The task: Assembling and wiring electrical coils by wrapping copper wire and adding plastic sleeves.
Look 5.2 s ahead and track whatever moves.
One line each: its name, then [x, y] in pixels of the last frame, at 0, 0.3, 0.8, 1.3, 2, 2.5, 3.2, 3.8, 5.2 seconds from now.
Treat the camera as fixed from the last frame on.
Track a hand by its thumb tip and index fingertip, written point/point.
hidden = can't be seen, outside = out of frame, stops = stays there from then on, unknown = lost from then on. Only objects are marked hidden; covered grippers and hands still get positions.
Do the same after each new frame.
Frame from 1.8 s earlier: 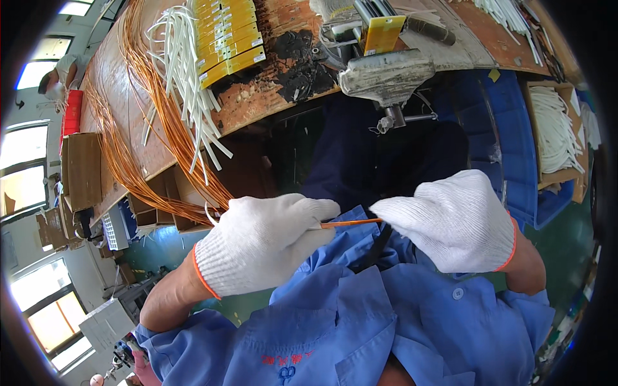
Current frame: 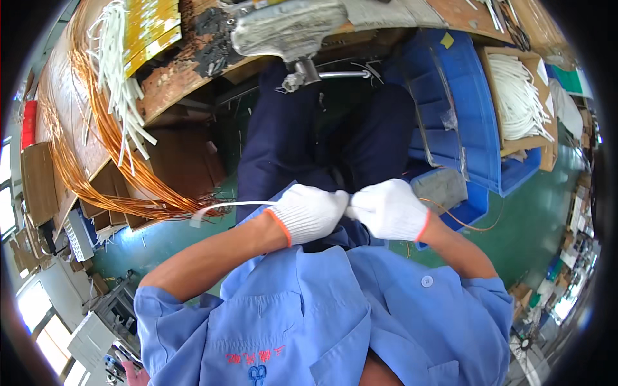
copper wire strand bundle: [425, 202] [370, 180] [439, 222] [446, 224] [471, 243] [474, 248] [438, 136] [275, 11] [334, 1]
long white sleeve: [253, 203] [268, 152] [268, 137] [254, 146] [279, 135] [272, 123] [217, 224] [273, 23] [285, 117]
left hand: [327, 207]/[322, 201] [345, 177]/[343, 168] [350, 175]/[349, 166] [350, 173]/[349, 165] [379, 195]/[381, 188] [386, 207]/[389, 202] [347, 173]/[343, 171] [290, 73]/[272, 32] [286, 56]/[273, 19]
right hand: [363, 215]/[362, 213] [377, 184]/[376, 185] [368, 177]/[367, 175] [368, 176]/[369, 176] [421, 201]/[413, 190] [423, 209]/[416, 199] [433, 133]/[432, 107] outside unknown

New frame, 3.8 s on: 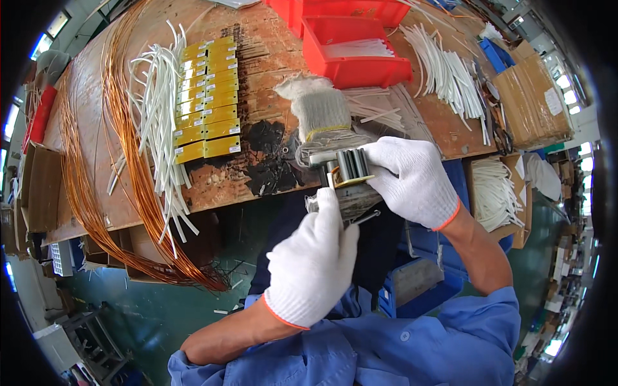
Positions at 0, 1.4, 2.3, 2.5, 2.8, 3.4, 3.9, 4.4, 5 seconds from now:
copper wire strand bundle: [335, 174] [372, 161] [381, 152] [382, 160] [357, 198] [330, 182] [361, 192] [326, 178] [335, 178]
long white sleeve: [331, 183] [329, 259] [328, 269] [328, 271] [330, 268] [332, 267] [334, 266] [329, 265] [335, 272]
left hand: [336, 228]/[331, 193] [329, 202]/[328, 171] [344, 188]/[330, 160] [346, 187]/[332, 159] [350, 187]/[335, 159] [348, 198]/[287, 158] [340, 181]/[329, 155] [335, 183]/[312, 150] [338, 178]/[308, 153]
right hand: [368, 170]/[360, 159] [459, 39]/[454, 35] [372, 174]/[378, 119] [399, 176]/[397, 150] [369, 246]/[375, 234] [324, 153]/[321, 149] [382, 253]/[387, 238] [353, 146]/[366, 151] [324, 143]/[344, 139]

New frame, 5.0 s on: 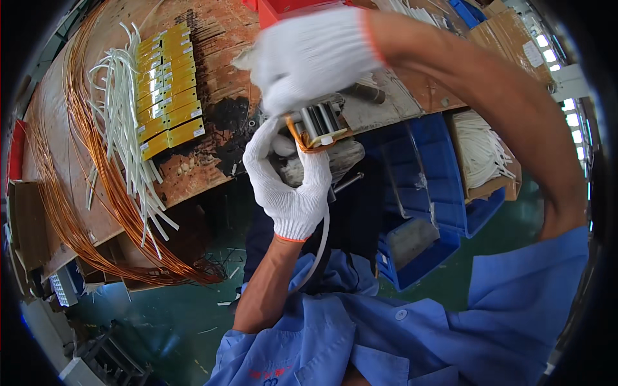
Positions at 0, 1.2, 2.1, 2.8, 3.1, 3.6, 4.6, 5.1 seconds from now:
long white sleeve: [322, 246] [335, 244] [300, 244] [302, 243] [309, 242] [312, 251] [308, 247] [319, 256]
left hand: [307, 144]/[269, 124] [327, 153]/[311, 126] [335, 147]/[302, 125] [332, 149]/[306, 122] [337, 145]/[308, 119] [328, 143]/[302, 123] [331, 144]/[303, 124] [329, 152]/[294, 122]
right hand: [284, 110]/[306, 102] [279, 136]/[288, 127] [306, 97]/[327, 98] [284, 106]/[301, 107] [310, 95]/[315, 99] [348, 105]/[356, 115] [340, 120]/[343, 130] [275, 170]/[276, 152]

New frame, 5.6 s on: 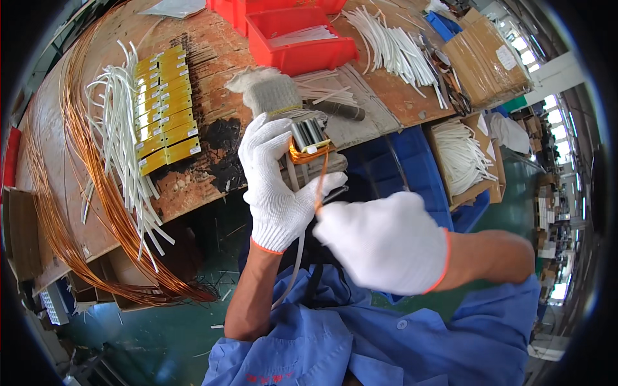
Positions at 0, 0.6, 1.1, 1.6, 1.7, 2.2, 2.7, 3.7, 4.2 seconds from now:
left hand: [333, 170]/[294, 137] [337, 170]/[291, 139] [333, 167]/[283, 143] [317, 157]/[266, 145] [323, 162]/[278, 142] [311, 158]/[271, 149] [314, 177]/[276, 158] [316, 177]/[285, 153] [317, 162]/[283, 133]
right hand: [339, 229]/[338, 215] [341, 240]/[335, 225] [357, 198]/[357, 190] [305, 128]/[322, 131] [346, 179]/[351, 176] [282, 127]/[295, 122] [254, 196]/[252, 175] [276, 181]/[279, 169] [326, 130]/[333, 139]

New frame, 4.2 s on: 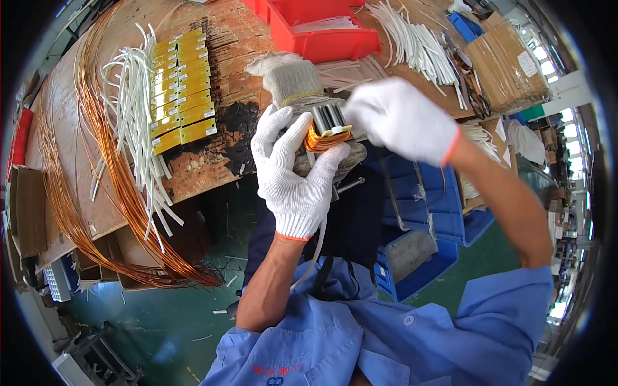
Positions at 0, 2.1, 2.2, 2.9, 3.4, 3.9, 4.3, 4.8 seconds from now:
copper wire strand bundle: [324, 143] [336, 143] [332, 142] [335, 142] [325, 149] [314, 149] [303, 148] [308, 140]
left hand: [339, 149]/[306, 117] [358, 156]/[321, 113] [356, 155]/[319, 112] [363, 156]/[315, 103] [356, 154]/[318, 118] [376, 245]/[397, 228] [382, 249]/[399, 238] [395, 246]/[396, 243]
right hand: [350, 118]/[356, 127] [373, 211]/[369, 200] [361, 214]/[358, 200] [360, 217]/[363, 196] [338, 107]/[337, 112] [384, 272]/[371, 278] [413, 92]/[408, 84] [429, 91]/[429, 82]

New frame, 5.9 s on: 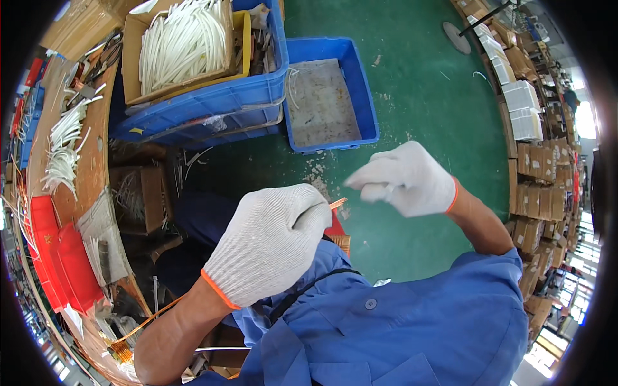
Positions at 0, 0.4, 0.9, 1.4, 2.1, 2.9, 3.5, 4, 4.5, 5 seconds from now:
copper wire strand bundle: [122, 351] [124, 352] [124, 351] [123, 353] [119, 346] [119, 346] [120, 347] [118, 350] [155, 319] [112, 347]
white sleeve: [332, 168] [365, 151] [336, 190] [332, 200] [325, 212] [306, 217] [261, 250] [235, 269] [215, 264] [203, 276]
left hand: [319, 215]/[317, 216] [323, 211]/[317, 220] [320, 207]/[315, 218] [319, 210]/[314, 214] [257, 255]/[258, 261] [268, 257]/[267, 256] [271, 260]/[269, 258] [190, 308]/[188, 302] [144, 332]/[139, 310] [140, 324]/[131, 298]
right hand: [361, 199]/[350, 194] [353, 202]/[342, 184] [344, 208]/[334, 186] [340, 210]/[329, 196] [323, 223]/[326, 206] [309, 228]/[273, 197] [299, 249]/[302, 239] [242, 274]/[242, 268] [203, 292]/[203, 289] [271, 238]/[271, 234]

